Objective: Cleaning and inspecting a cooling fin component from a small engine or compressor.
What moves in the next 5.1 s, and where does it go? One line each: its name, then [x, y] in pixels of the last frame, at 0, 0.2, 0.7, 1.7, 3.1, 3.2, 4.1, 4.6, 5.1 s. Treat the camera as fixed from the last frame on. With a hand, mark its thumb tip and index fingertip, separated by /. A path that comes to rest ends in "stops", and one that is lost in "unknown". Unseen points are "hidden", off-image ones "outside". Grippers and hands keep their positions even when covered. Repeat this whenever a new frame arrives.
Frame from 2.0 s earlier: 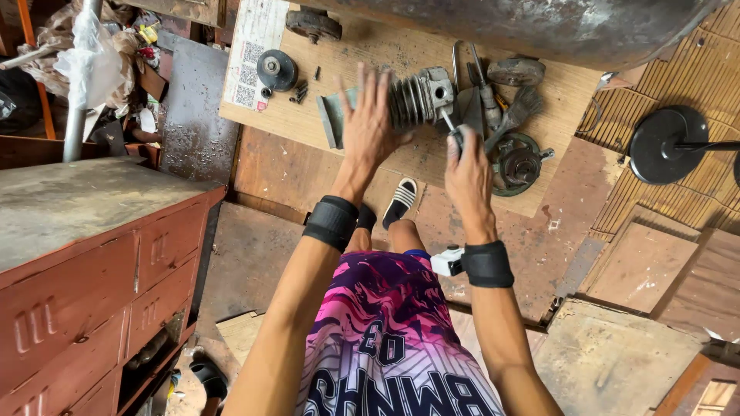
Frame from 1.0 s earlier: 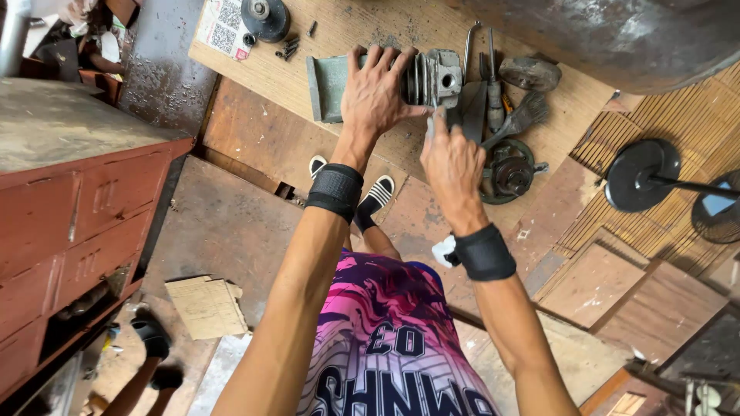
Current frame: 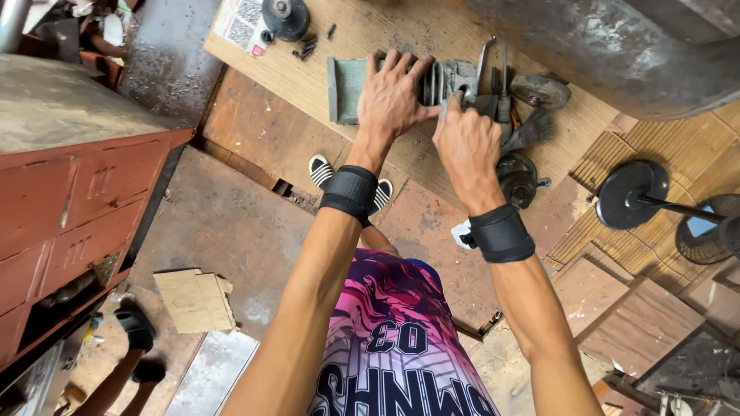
thin scraper tool with dark handle: [444, 113] [448, 122] [448, 121] [450, 106] [448, 116] [451, 119] [456, 150] [457, 146] hidden
left hand: [448, 116]/[430, 57] [445, 124]/[429, 57] [448, 123]/[430, 55] [449, 106]/[431, 55] [450, 114]/[428, 53] [446, 122]/[429, 56] [446, 147]/[435, 58] [443, 138]/[432, 59] [441, 139]/[438, 63]
right hand: [445, 117]/[459, 99] [444, 133]/[456, 116] [449, 116]/[461, 100] [450, 106]/[465, 83] [447, 111]/[460, 111] [448, 116]/[460, 110] [450, 150]/[459, 141] [450, 145]/[459, 135] [473, 143]/[512, 121]

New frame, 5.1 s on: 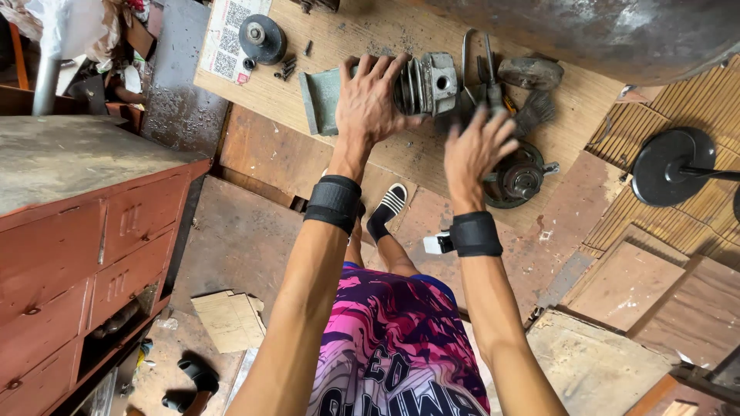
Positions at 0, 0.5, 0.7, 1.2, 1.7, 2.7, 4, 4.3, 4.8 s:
folded gray sandpaper: [464, 111] [470, 100] [447, 86] [429, 79] [419, 86] [409, 46] [403, 69] [414, 67] [408, 58]
left hand: [421, 126]/[403, 49] [422, 122]/[400, 47] [427, 122]/[401, 47] [406, 107]/[405, 56] [401, 93]/[401, 54] [393, 103]/[397, 40] [395, 97]/[391, 36] [389, 106]/[391, 40] [388, 107]/[393, 38]
right hand: [461, 123]/[497, 92] [474, 116]/[499, 90] [444, 110]/[454, 85] [415, 98]/[449, 74] [418, 88]/[429, 80] [406, 60]/[415, 61] [404, 79]/[413, 77] [416, 70]/[426, 59] [411, 65]/[419, 54]

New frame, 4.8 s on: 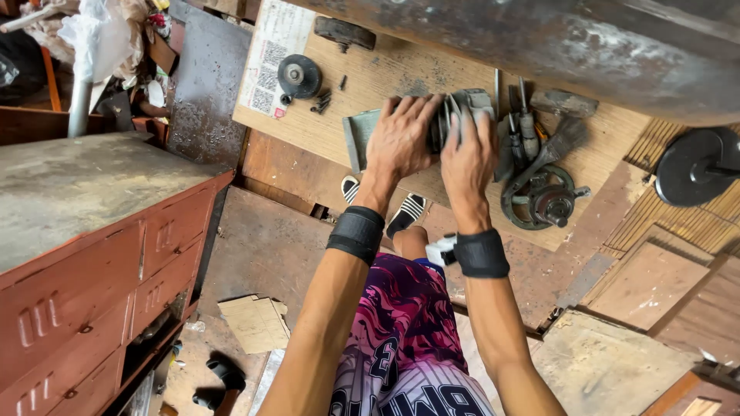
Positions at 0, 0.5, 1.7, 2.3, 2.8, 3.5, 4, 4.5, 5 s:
folded gray sandpaper: [454, 117] [461, 118] [467, 138] [464, 126] [461, 117] [468, 161] [471, 168] [493, 162] [484, 153]
right hand: [455, 119]/[464, 107] [461, 120]/[467, 115] [468, 146]/[467, 131] [463, 124]/[468, 128] [460, 121]/[465, 123] [464, 161]/[466, 152] [467, 172]/[468, 170] [492, 161]/[497, 161] [484, 155]/[489, 160]

